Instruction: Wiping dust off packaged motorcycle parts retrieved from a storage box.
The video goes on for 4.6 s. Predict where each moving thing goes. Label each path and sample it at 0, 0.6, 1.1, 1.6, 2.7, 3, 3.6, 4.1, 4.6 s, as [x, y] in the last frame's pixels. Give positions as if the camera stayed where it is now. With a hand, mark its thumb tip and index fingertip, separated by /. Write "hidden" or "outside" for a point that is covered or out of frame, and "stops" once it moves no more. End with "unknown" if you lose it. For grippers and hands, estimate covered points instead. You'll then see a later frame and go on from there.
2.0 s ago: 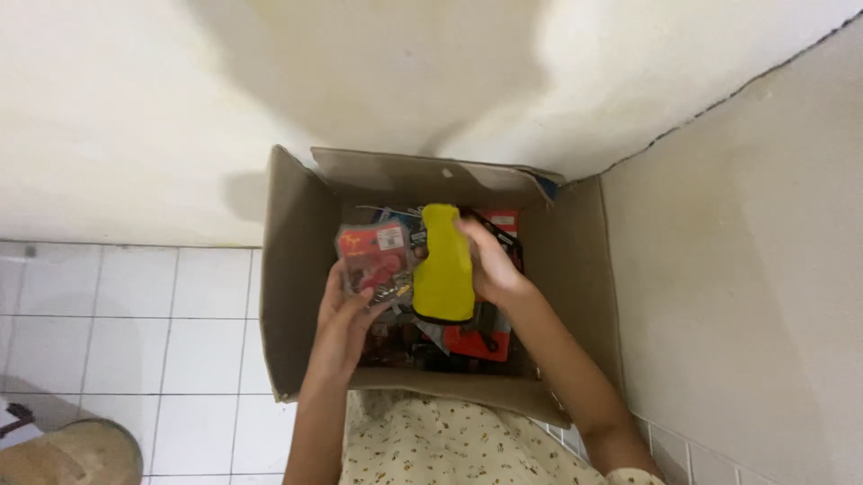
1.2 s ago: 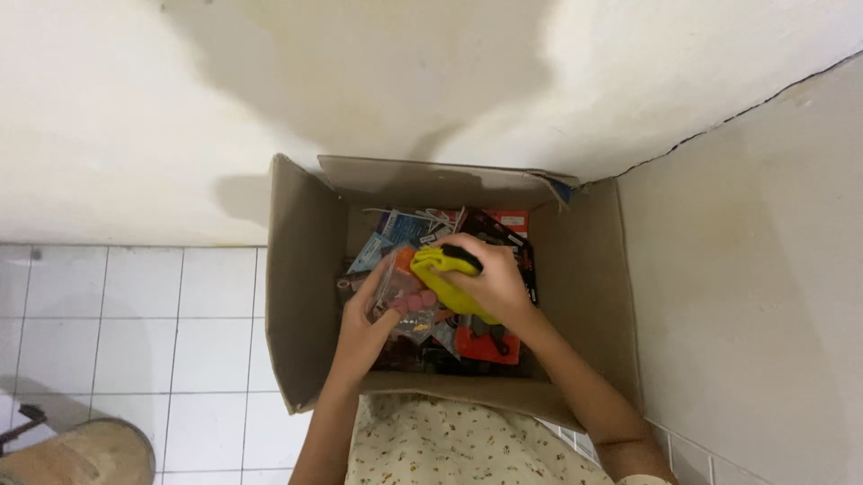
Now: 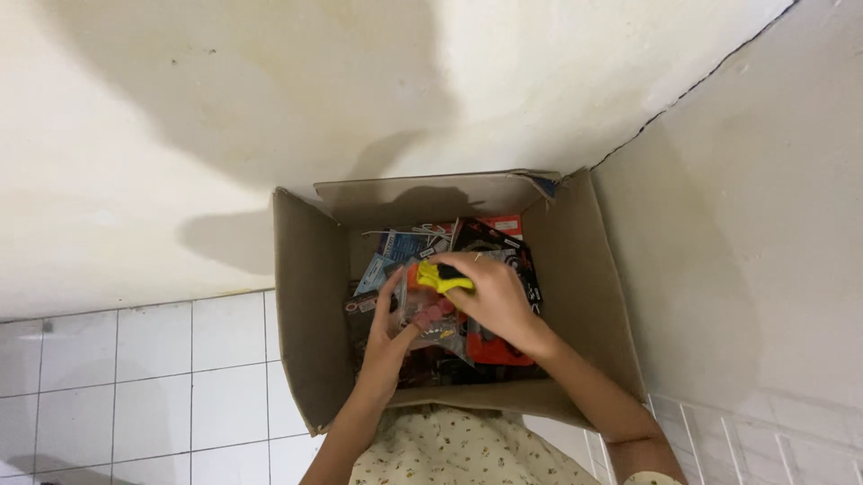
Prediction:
clear plastic parts pack with red card: [425, 304] [431, 312] [432, 320] [434, 309] [419, 297] [428, 307] [433, 300] [405, 286] [394, 253]
yellow and black cloth: [442, 279] [442, 284] [441, 297] [453, 278] [462, 290] [459, 295] [462, 277] [439, 262] [428, 228]
left hand: [428, 322]/[405, 269] [428, 320]/[410, 271] [429, 325]/[413, 273] [430, 326]/[413, 272] [416, 323]/[389, 267] [424, 328]/[403, 268] [434, 320]/[408, 275] [408, 313]/[382, 262] [390, 276]/[384, 218]
right hand: [452, 284]/[437, 257] [446, 292]/[431, 268] [448, 308]/[427, 281] [453, 289]/[442, 259] [460, 298]/[451, 271] [460, 305]/[449, 277] [464, 289]/[453, 260] [457, 270]/[427, 240] [440, 239]/[404, 210]

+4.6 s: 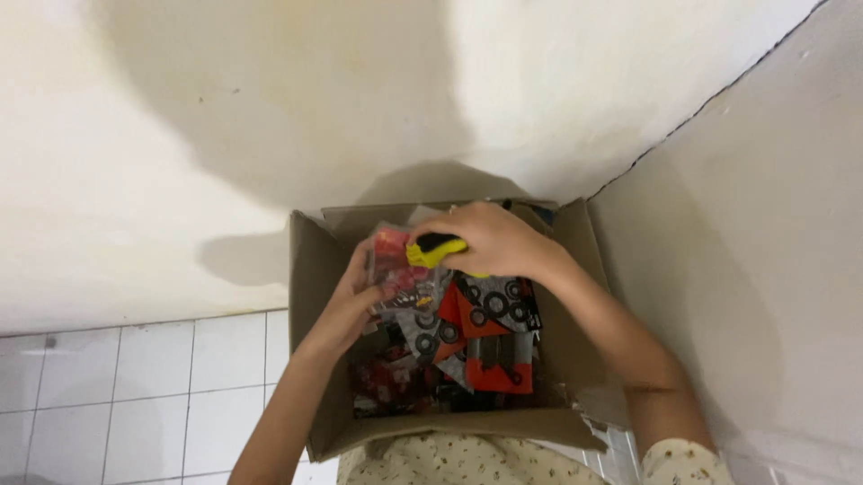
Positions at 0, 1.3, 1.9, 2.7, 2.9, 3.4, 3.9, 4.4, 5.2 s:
clear plastic parts pack with red card: [402, 271] [416, 289] [411, 293] [408, 292] [412, 299] [406, 302] [402, 286] [400, 282] [410, 288]
yellow and black cloth: [436, 249] [436, 248] [433, 269] [429, 273] [424, 278] [434, 289] [432, 275] [439, 270] [428, 263]
left hand: [397, 292]/[396, 238] [427, 317]/[403, 237] [423, 321]/[400, 238] [418, 319]/[400, 236] [417, 323]/[402, 239] [412, 322]/[401, 240] [409, 316]/[397, 234] [412, 314]/[396, 230] [421, 315]/[401, 236]
right hand: [446, 260]/[415, 231] [441, 260]/[420, 230] [442, 274]/[416, 246] [441, 280]/[413, 258] [437, 281]/[411, 258] [445, 292]/[414, 274] [441, 284]/[417, 264] [446, 282]/[422, 261] [434, 274]/[418, 247]

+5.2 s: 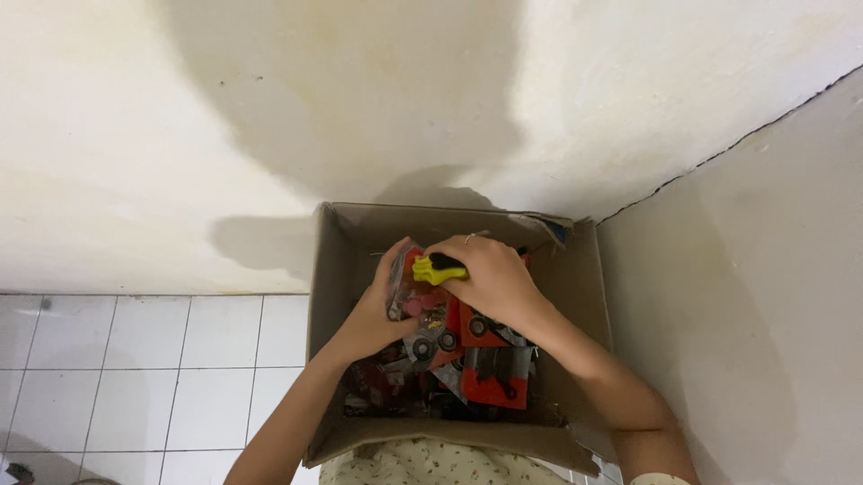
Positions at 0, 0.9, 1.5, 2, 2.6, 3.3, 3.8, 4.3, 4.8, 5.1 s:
clear plastic parts pack with red card: [418, 294] [413, 294] [418, 286] [416, 284] [398, 249] [412, 262] [408, 256] [407, 305] [407, 307] [404, 315]
yellow and black cloth: [438, 269] [429, 291] [438, 259] [452, 267] [429, 289] [427, 321] [450, 300] [429, 296] [423, 273] [414, 311]
left hand: [428, 322]/[411, 240] [426, 322]/[413, 240] [422, 318]/[406, 235] [421, 314]/[403, 230] [411, 262]/[374, 227] [402, 271]/[395, 244] [400, 266]/[399, 236] [389, 252]/[403, 250] [366, 253]/[406, 256] [375, 233]/[397, 246]
right hand: [444, 282]/[429, 253] [444, 287]/[417, 265] [448, 269]/[429, 239] [449, 266]/[437, 230] [436, 301]/[424, 268] [422, 323]/[406, 297] [432, 276]/[433, 244] [443, 300]/[410, 285] [448, 277]/[413, 262] [440, 313]/[397, 300]

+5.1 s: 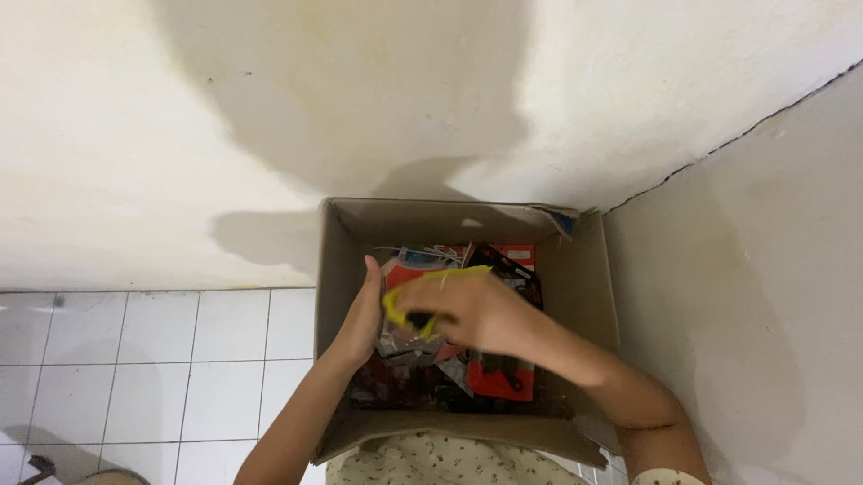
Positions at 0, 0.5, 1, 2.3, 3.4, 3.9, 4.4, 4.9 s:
clear plastic parts pack with red card: [406, 317] [412, 310] [397, 282] [410, 267] [399, 254] [390, 263] [415, 251] [421, 249]
yellow and black cloth: [417, 311] [426, 276] [443, 285] [434, 338] [445, 314] [437, 315] [443, 319] [449, 319]
left hand: [376, 234]/[399, 246] [373, 259]/[415, 266] [362, 242]/[368, 238] [363, 255]/[392, 278] [403, 259]/[404, 243] [356, 262]/[401, 248] [405, 264]/[415, 247] [402, 247]/[421, 238]
right hand: [443, 314]/[399, 300] [450, 289]/[413, 262] [450, 301]/[431, 264] [428, 325]/[412, 292] [431, 296]/[425, 253] [423, 287]/[415, 254] [413, 291]/[415, 261] [428, 287]/[416, 260]

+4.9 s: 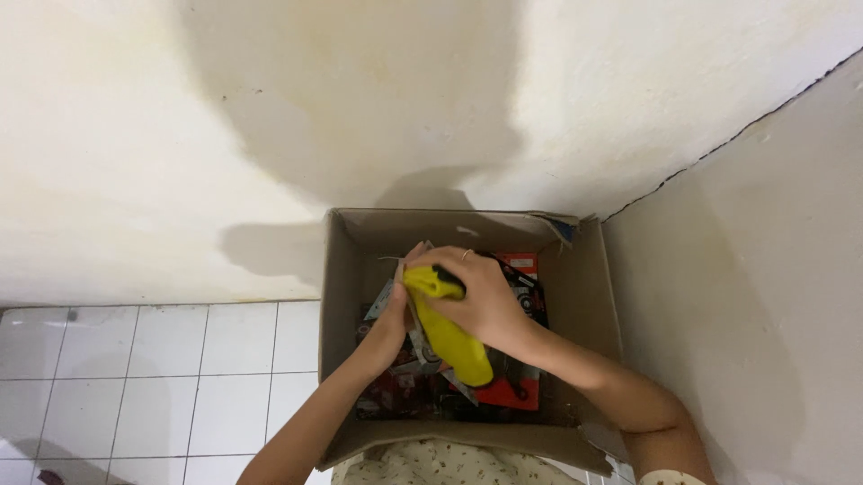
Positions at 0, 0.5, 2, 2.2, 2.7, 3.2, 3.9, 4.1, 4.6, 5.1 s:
clear plastic parts pack with red card: [418, 256] [414, 282] [403, 355] [408, 339] [416, 319] [410, 323] [397, 322] [409, 352] [397, 316] [401, 320]
yellow and black cloth: [446, 325] [443, 336] [422, 354] [430, 314] [409, 362] [412, 374] [434, 325] [421, 338] [427, 356] [442, 334]
left hand: [398, 255]/[418, 245] [395, 271]/[411, 265] [426, 321]/[416, 325] [419, 311]/[424, 299] [414, 299]/[422, 289] [404, 289]/[417, 282] [386, 280]/[406, 280] [394, 279]/[416, 279] [403, 288]/[406, 297] [386, 276]/[399, 291]
right hand: [425, 293]/[413, 266] [429, 323]/[410, 301] [422, 351]/[404, 324] [431, 324]/[422, 295] [416, 366]/[405, 336] [430, 366]/[403, 347] [441, 337]/[420, 303] [428, 340]/[404, 312] [442, 360]/[414, 333] [462, 345]/[432, 314]

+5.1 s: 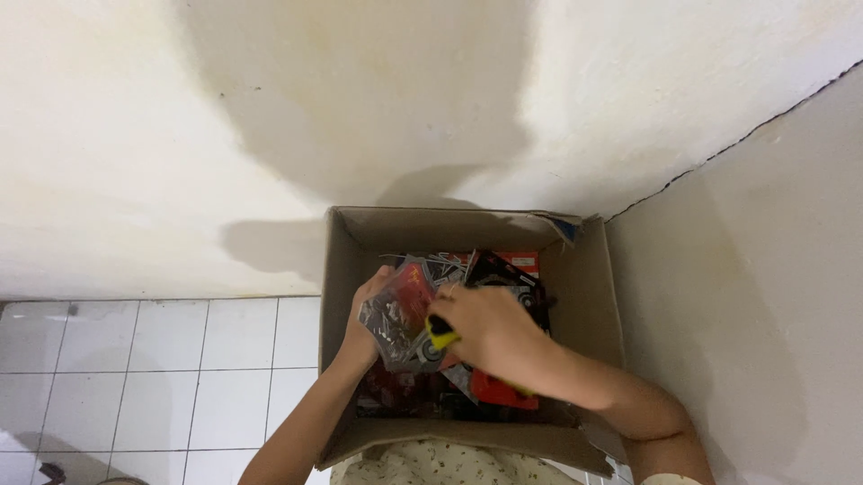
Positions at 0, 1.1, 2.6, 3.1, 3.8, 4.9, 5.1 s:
clear plastic parts pack with red card: [401, 317] [404, 314] [424, 302] [414, 295] [394, 301] [392, 309] [405, 315]
yellow and black cloth: [441, 331] [438, 299] [423, 366] [411, 342] [436, 309] [468, 304] hidden
left hand: [385, 273]/[399, 288] [384, 270]/[411, 295] [414, 291]/[429, 299] [393, 280]/[412, 289] [380, 264]/[400, 276] [375, 270]/[385, 305] [412, 294]/[396, 318]
right hand: [461, 343]/[431, 311] [440, 306]/[429, 277] [420, 340]/[385, 318] [428, 346]/[408, 307] [444, 308]/[432, 266] [445, 277]/[439, 274] [431, 268]/[415, 279]

